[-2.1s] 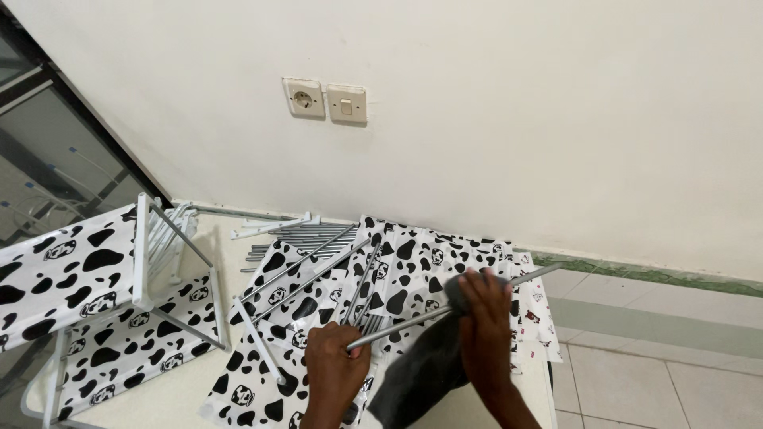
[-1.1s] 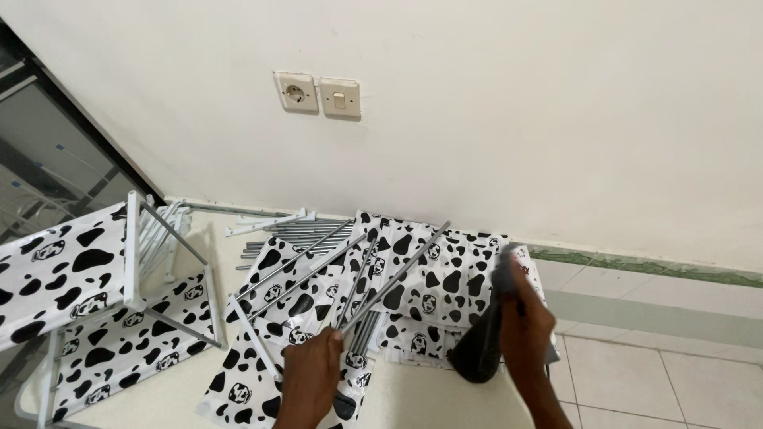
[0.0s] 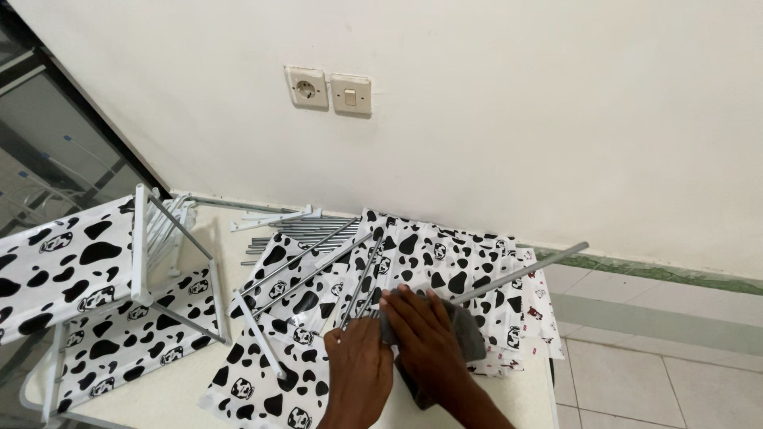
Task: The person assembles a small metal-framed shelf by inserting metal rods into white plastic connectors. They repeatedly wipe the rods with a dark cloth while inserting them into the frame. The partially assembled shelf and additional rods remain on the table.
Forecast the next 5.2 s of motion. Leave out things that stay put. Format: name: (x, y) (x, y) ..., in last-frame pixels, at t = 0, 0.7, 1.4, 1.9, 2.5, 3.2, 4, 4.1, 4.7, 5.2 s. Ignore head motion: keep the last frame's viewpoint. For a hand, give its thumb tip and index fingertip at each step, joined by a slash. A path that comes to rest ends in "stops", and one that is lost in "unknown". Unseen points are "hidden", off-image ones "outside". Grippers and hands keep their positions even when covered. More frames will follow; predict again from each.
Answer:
dark gray cloth: (453, 340) (456, 328) (453, 315) (401, 349) (400, 336) (439, 330) (502, 331) (493, 330) (386, 349) (396, 353)
silver metal rod: (477, 292) (417, 305) (429, 294) (476, 294) (476, 286) (429, 299) (400, 286) (381, 302) (481, 291) (470, 297)
left hand: (381, 344)/(383, 333) (316, 324)/(312, 352) (348, 335)/(348, 332) (380, 349)/(375, 330) (383, 337)/(379, 337) (326, 325)/(332, 334) (300, 331)/(300, 330) (315, 330)/(310, 323) (376, 355)/(375, 342) (368, 337)/(374, 333)
right hand: (410, 327)/(389, 298) (492, 285)/(483, 249) (464, 292)/(472, 271) (404, 337)/(389, 313) (402, 325)/(391, 302) (463, 288)/(448, 263) (542, 286)/(552, 245) (524, 291)/(536, 246) (389, 347)/(373, 319) (402, 326)/(386, 296)

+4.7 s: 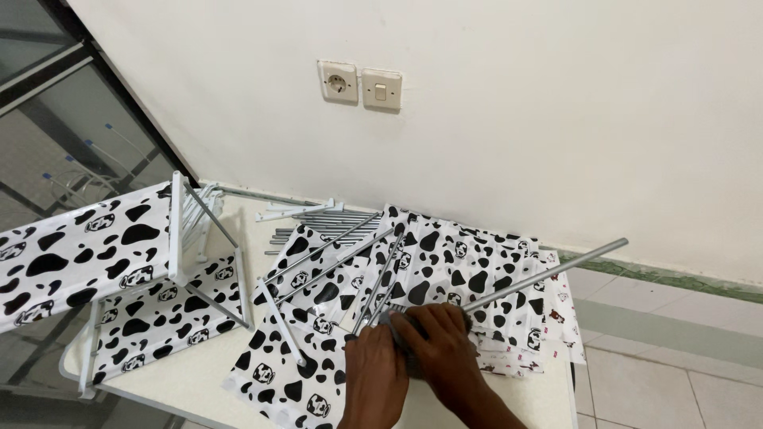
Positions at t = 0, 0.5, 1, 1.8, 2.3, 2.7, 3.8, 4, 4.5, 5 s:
dark gray cloth: (409, 343) (419, 348) (465, 328) (417, 333) (407, 349) (418, 366) (500, 332) (452, 337) (408, 365) (429, 359)
silver metal rod: (507, 290) (496, 296) (425, 299) (471, 312) (490, 297) (477, 305) (398, 285) (478, 313) (477, 307) (453, 314)
left hand: (398, 348)/(396, 336) (391, 330)/(397, 327) (316, 325)/(324, 324) (381, 336)/(383, 329) (384, 349)/(385, 340) (375, 341)/(385, 330) (311, 339)/(316, 326) (370, 341)/(379, 325) (382, 352)/(380, 346) (361, 341)/(365, 333)
right hand: (411, 342)/(397, 313) (425, 321)/(411, 290) (488, 283)/(482, 252) (429, 335)/(406, 302) (422, 337)/(401, 302) (433, 319)/(412, 281) (535, 303)/(552, 259) (438, 332)/(413, 301) (415, 335)/(397, 310) (452, 310)/(442, 275)

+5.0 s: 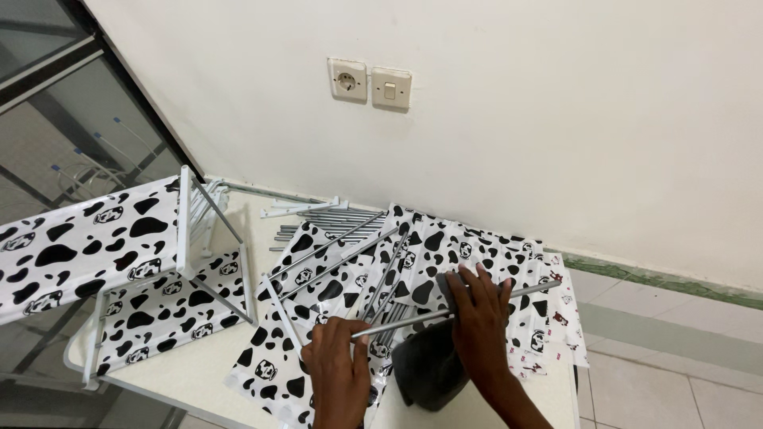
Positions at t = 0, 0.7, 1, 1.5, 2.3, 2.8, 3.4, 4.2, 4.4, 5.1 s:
dark gray cloth: (432, 355) (467, 338) (451, 325) (410, 362) (433, 342) (487, 337) (411, 380) (405, 359) (402, 347) (384, 330)
silver metal rod: (455, 311) (440, 311) (443, 311) (480, 304) (433, 316) (421, 309) (463, 315) (444, 302) (432, 312) (346, 313)
left hand: (365, 337)/(368, 329) (342, 335)/(345, 331) (367, 338)/(369, 324) (388, 350)/(386, 346) (337, 346)/(337, 347) (324, 355)/(323, 345) (377, 356)/(376, 321) (356, 342)/(362, 333) (340, 344)/(347, 333) (271, 340)/(272, 331)
right hand: (454, 307)/(445, 273) (481, 302)/(477, 270) (458, 314)/(448, 284) (410, 336)/(391, 309) (445, 316)/(425, 287) (514, 297)/(509, 253) (402, 343)/(393, 320) (410, 317)/(393, 289) (416, 311)/(404, 286) (407, 302)/(390, 276)

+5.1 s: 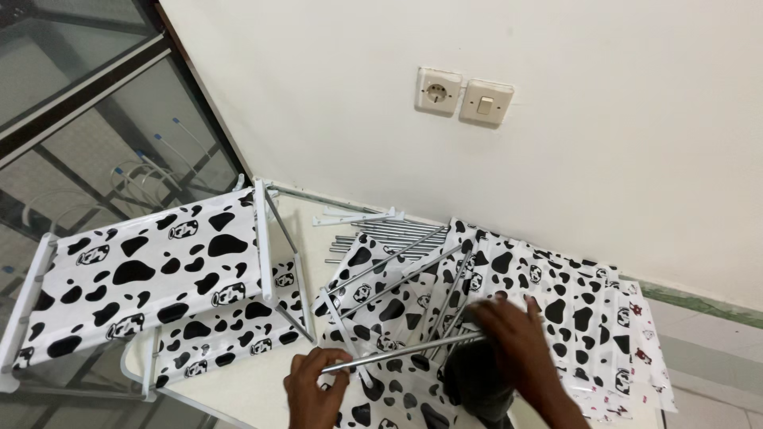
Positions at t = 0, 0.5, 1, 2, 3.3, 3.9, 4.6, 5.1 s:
dark gray cloth: (479, 372) (501, 359) stops
silver metal rod: (427, 346) (441, 297) (490, 325) (460, 288) (462, 290) (457, 286) (443, 289) (430, 326)
white plastic connector bar with rods attached: (372, 294) (372, 294) (365, 287) (383, 255) (394, 267) (386, 267) (381, 279) (383, 297)
left hand: (345, 370)/(348, 360) (384, 368)/(391, 362) (353, 337)/(348, 339) (341, 310)/(358, 304) (352, 308)/(367, 303) (349, 309)/(364, 304) (350, 318)/(366, 316) (356, 322)/(363, 321)
right hand: (493, 337)/(476, 308) (412, 335)/(413, 343) (456, 329)/(450, 335) (409, 296)/(403, 306) (419, 298)/(411, 308) (424, 298)/(416, 299) (417, 305)/(410, 306) (422, 353)/(420, 346)

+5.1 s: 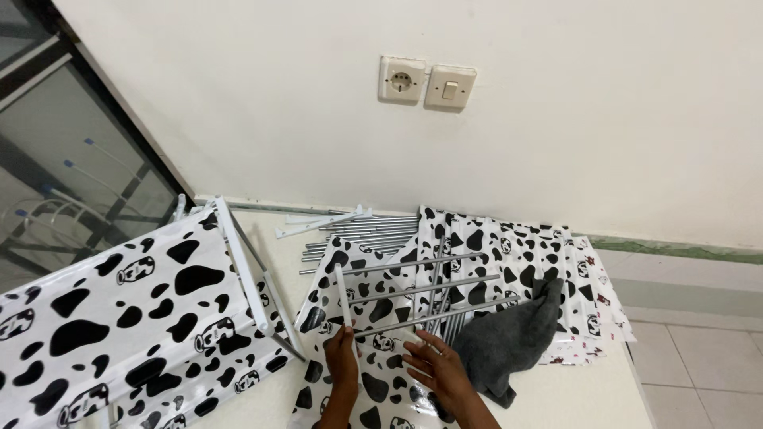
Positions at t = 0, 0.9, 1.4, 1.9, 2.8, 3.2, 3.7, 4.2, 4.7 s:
dark gray cloth: (509, 340) (524, 329) (542, 333) (542, 338) (537, 354) (627, 352) outside outside outside
silver metal rod: (436, 316) (441, 291) stops
silver metal rod: (434, 282) (434, 282) (462, 270) (483, 286) (490, 301) (564, 299) (626, 329) (569, 336) (560, 303)
white plastic connector bar with rods attached: (377, 296) (383, 278) stops
left hand: (348, 326)/(354, 324) (442, 356)/(434, 342) (443, 324)/(442, 311) (457, 304)/(461, 306) (444, 376)/(447, 369) (469, 362)/(459, 379) (455, 383)/(456, 384) (394, 386)/(389, 402) (372, 329)/(363, 333)
right hand: (423, 343)/(418, 336) (494, 362)/(513, 344) (495, 396)/(508, 359) (514, 385)/(526, 365) (524, 324)/(548, 321) (545, 319)/(547, 294) (513, 344)/(505, 302) (487, 320)/(482, 284) (459, 289)/(461, 265)

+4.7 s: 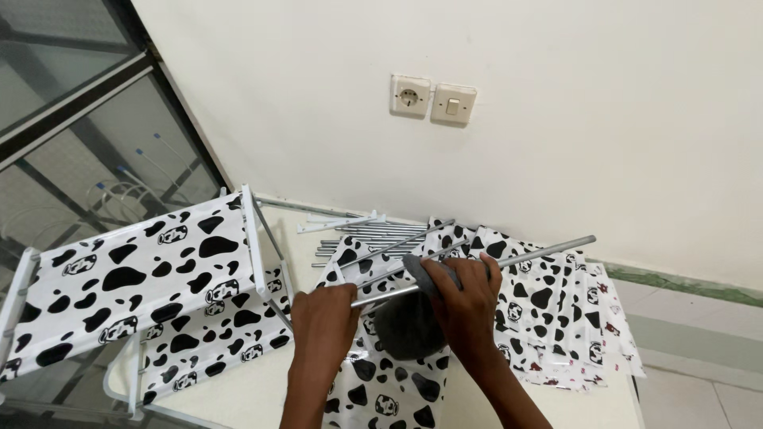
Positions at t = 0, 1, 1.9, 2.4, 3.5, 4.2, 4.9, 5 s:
dark gray cloth: (412, 316) (423, 328) (510, 310) (405, 335) (444, 335) (522, 326) (431, 340) (422, 339)
silver metal rod: (472, 272) (437, 283) (429, 288) (473, 275) (452, 292) (419, 275) (497, 286) (497, 283)
left hand: (358, 309)/(349, 311) (331, 305)/(337, 312) (338, 310)/(343, 322) (378, 310)/(381, 297) (359, 313)/(354, 268) (341, 297)/(351, 284) (400, 309)/(402, 305) (403, 310)/(404, 309)
right hand: (433, 281)/(432, 257) (474, 283)/(470, 243) (542, 280)/(560, 258) (428, 302)/(420, 266) (447, 295)/(438, 269) (553, 294)/(573, 257) (441, 308)/(435, 282) (426, 308)/(415, 283)

